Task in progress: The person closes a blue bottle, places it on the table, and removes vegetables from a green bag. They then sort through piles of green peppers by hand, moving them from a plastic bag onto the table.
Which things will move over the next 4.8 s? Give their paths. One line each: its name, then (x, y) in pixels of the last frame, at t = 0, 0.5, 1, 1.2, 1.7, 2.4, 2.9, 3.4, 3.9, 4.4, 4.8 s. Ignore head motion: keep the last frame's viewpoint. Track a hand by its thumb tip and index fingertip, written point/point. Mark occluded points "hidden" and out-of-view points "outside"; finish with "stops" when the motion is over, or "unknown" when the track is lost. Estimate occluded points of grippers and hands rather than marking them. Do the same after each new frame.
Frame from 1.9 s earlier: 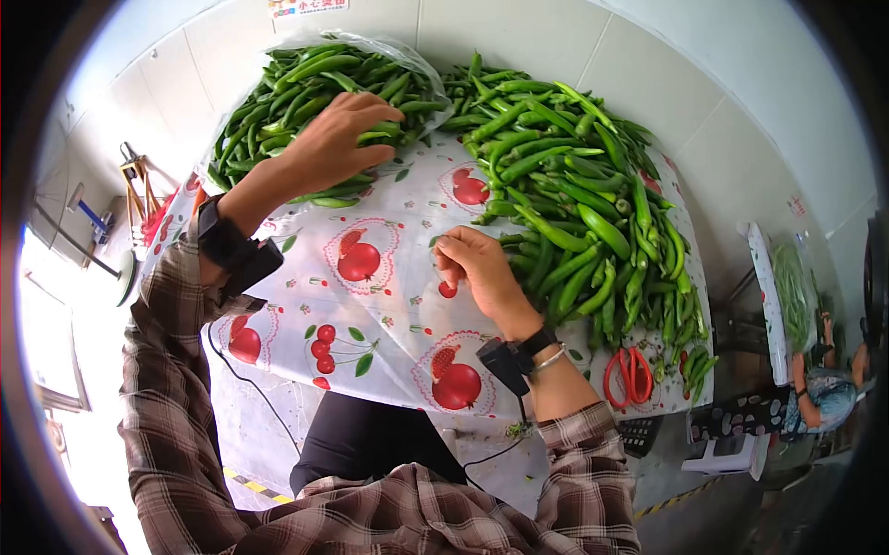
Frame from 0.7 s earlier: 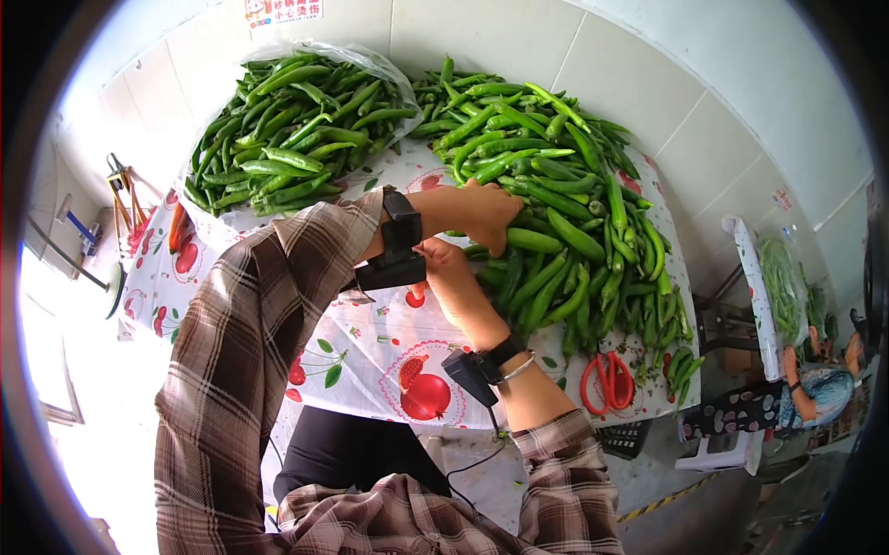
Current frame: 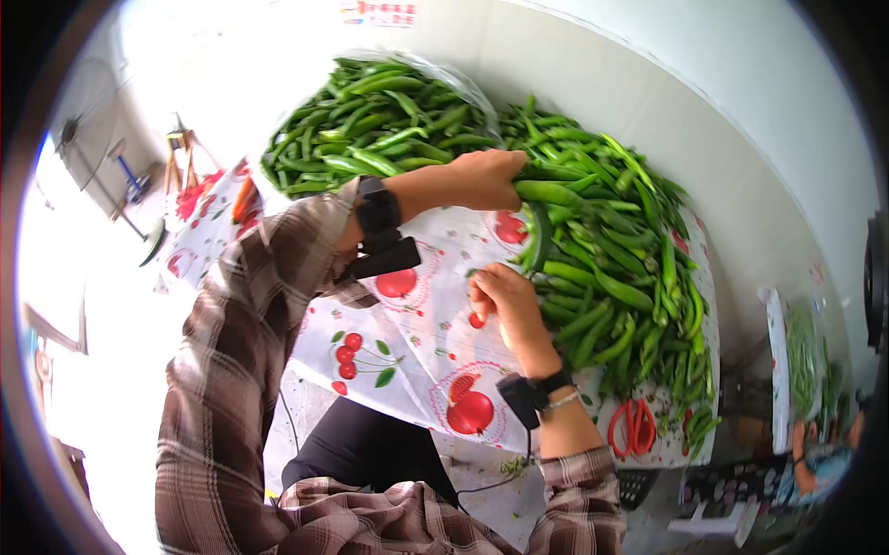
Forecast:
handful of long green peppers: (542, 198) (414, 40) (370, 74) (382, 73) hidden hidden hidden hidden hidden hidden hidden
left hand: (514, 208)/(511, 179) (401, 71)/(387, 52) (383, 87)/(360, 61) (381, 83)/(356, 52) (434, 178)/(442, 206) (440, 219)/(432, 258) unknown

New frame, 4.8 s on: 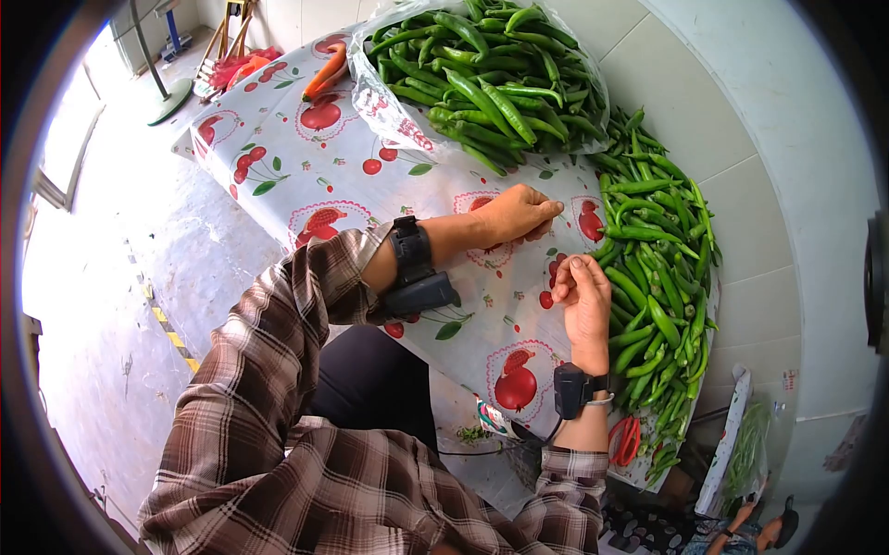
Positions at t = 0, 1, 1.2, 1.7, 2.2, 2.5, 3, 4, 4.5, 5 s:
handful of green peppers with one plump pepper: (663, 322) (663, 322) (663, 322) (663, 322) (661, 320) (667, 314) (643, 337) (637, 300) (587, 89) (523, 75)
right hand: (578, 260)/(567, 265) (577, 261)/(567, 264) (578, 260)/(567, 265) (592, 271)/(581, 271) (659, 342)/(671, 314) (665, 329)/(678, 310) (639, 369)/(637, 332) (636, 326)/(646, 296) (584, 109)/(595, 80) (525, 91)/(528, 54)

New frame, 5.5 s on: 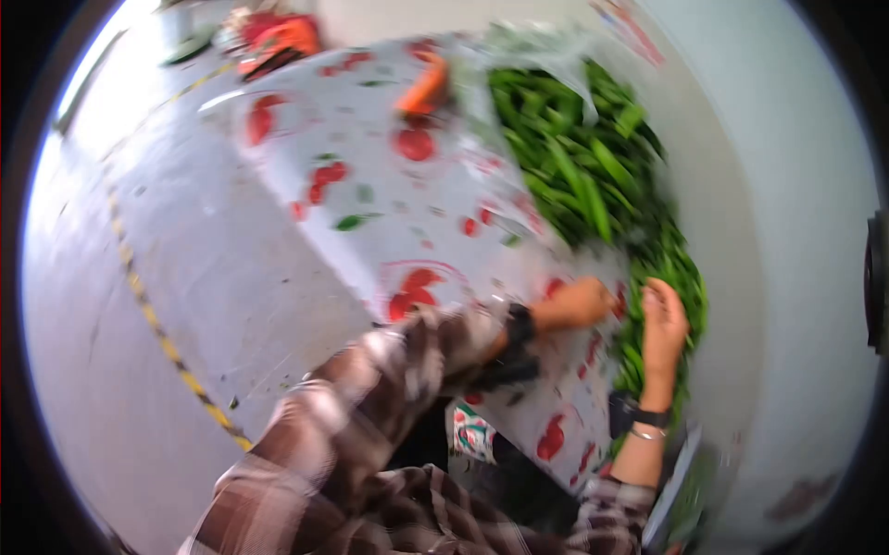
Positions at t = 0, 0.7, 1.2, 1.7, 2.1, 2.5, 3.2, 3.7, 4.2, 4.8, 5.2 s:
bunch of short green peppers: hidden hidden hidden hidden hidden (640, 466) (640, 467) (640, 465) (653, 474) (678, 400) (606, 320)
left hand: (610, 300)/(595, 310) (619, 300)/(597, 319) (620, 299)/(598, 318) (618, 300)/(597, 318) (618, 299)/(597, 317) (619, 300)/(597, 318) (619, 304)/(596, 320) (620, 304)/(598, 319) (618, 304)/(596, 318) (637, 310)/(621, 326) (638, 304)/(633, 317)
right hand: (650, 296)/(653, 281) (662, 441)/(671, 433) (659, 468)/(665, 468) (654, 472)/(654, 470) (649, 459)/(654, 460) (638, 458)/(656, 450) (637, 459)/(651, 452) (636, 459)/(642, 458) (650, 473)/(650, 472) (671, 403)/(671, 390) (605, 324)/(621, 299)

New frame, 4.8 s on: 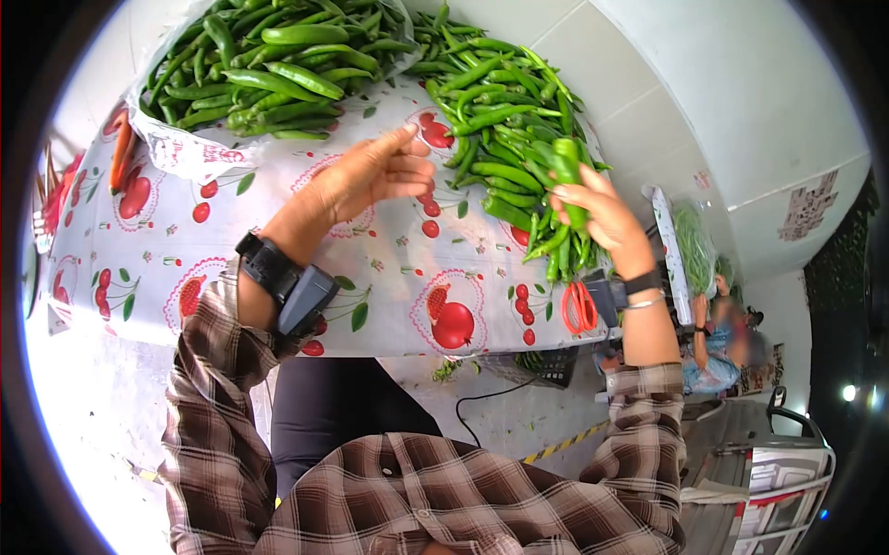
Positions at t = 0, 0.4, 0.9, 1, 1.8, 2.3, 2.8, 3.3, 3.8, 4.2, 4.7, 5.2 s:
bunch of short green peppers: (568, 180) (396, 164) (393, 164) (394, 165) (394, 169) (392, 170) (392, 172) (393, 174) (394, 179) (395, 178) (400, 186) (397, 177)
small bunch of thin green peppers: hidden hidden hidden hidden (619, 296) (625, 278) (625, 276) (628, 294) (628, 284) (585, 185) (433, 145) (415, 167)
left hand: (411, 126)/(422, 155) (403, 120)/(428, 135) (406, 151)/(418, 155) (410, 154)/(421, 157) (413, 144)/(416, 153) (413, 147)/(416, 156) (413, 148)/(417, 157) (415, 150)/(419, 158) (418, 157)/(424, 160) (418, 165)/(426, 160) (424, 179)/(429, 178) (388, 119)/(423, 138)
right hand: (560, 190)/(553, 175) (397, 168)/(405, 129) (529, 198)/(524, 176) (579, 206)/(574, 190) (613, 277)/(618, 281) (623, 264)/(629, 271) (620, 264)/(629, 267) (631, 280)/(637, 285) (626, 269)/(630, 275) (583, 174)/(588, 175) (412, 129)/(424, 139) (382, 165)/(386, 156)

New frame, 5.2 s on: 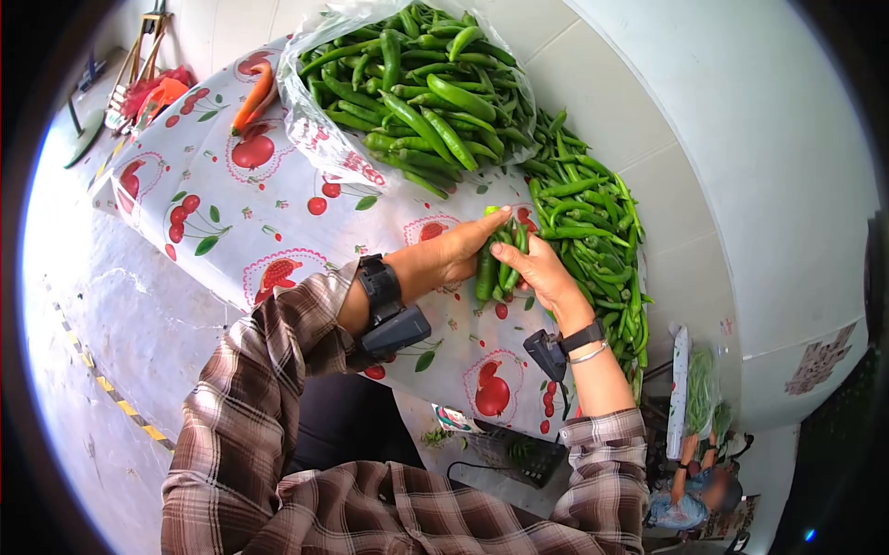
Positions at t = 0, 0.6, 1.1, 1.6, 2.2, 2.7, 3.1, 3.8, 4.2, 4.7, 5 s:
bunch of short green peppers: (499, 259) (512, 241) (538, 213) (543, 201) (463, 51) (456, 52) (456, 52) hidden hidden hidden hidden
small bunch of thin green peppers: (515, 257) (526, 231) (554, 218) (558, 206) (486, 67) hidden hidden hidden hidden hidden hidden
small thin green pepper: hidden hidden hidden hidden hidden hidden hidden (571, 116) (646, 381) (629, 394) hidden
left hand: (509, 208)/(527, 234) (490, 180)/(518, 215) (485, 181)/(509, 213) (490, 184)/(514, 218) (502, 201)/(517, 227) (505, 207)/(517, 226) (505, 210)/(515, 225) stops
right hand: (495, 246)/(494, 237) (500, 239)/(502, 213) (533, 207)/(534, 196) (538, 197)/(541, 179) (481, 89)/(490, 52) (523, 121)/(531, 96) (511, 90)/(502, 84) (571, 146)/(562, 142) (648, 376)/(642, 374) (639, 388)/(641, 380) (613, 364)/(626, 351)

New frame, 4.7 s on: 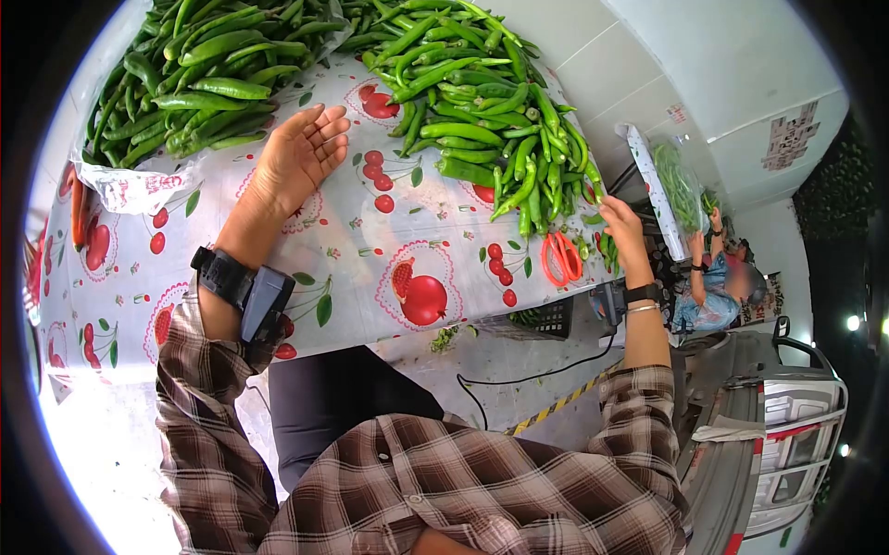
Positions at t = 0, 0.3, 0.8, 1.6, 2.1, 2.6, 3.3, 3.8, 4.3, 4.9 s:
red-handled scissors: (560, 255) (560, 255) (560, 255) (560, 255) (553, 254) (547, 253) (581, 244) stops
cluster of curved green peppers: (524, 189) (524, 189) (515, 178) (483, 170) (468, 158) stops
right hand: (603, 209)/(602, 198) (555, 195)/(566, 174) (519, 185)/(548, 155) (482, 194)/(514, 153) (475, 188)/(500, 143) (538, 232)/(543, 216) (577, 252)/(578, 233) (576, 165)/(601, 132) (568, 163)/(575, 129) (569, 162)/(573, 137)

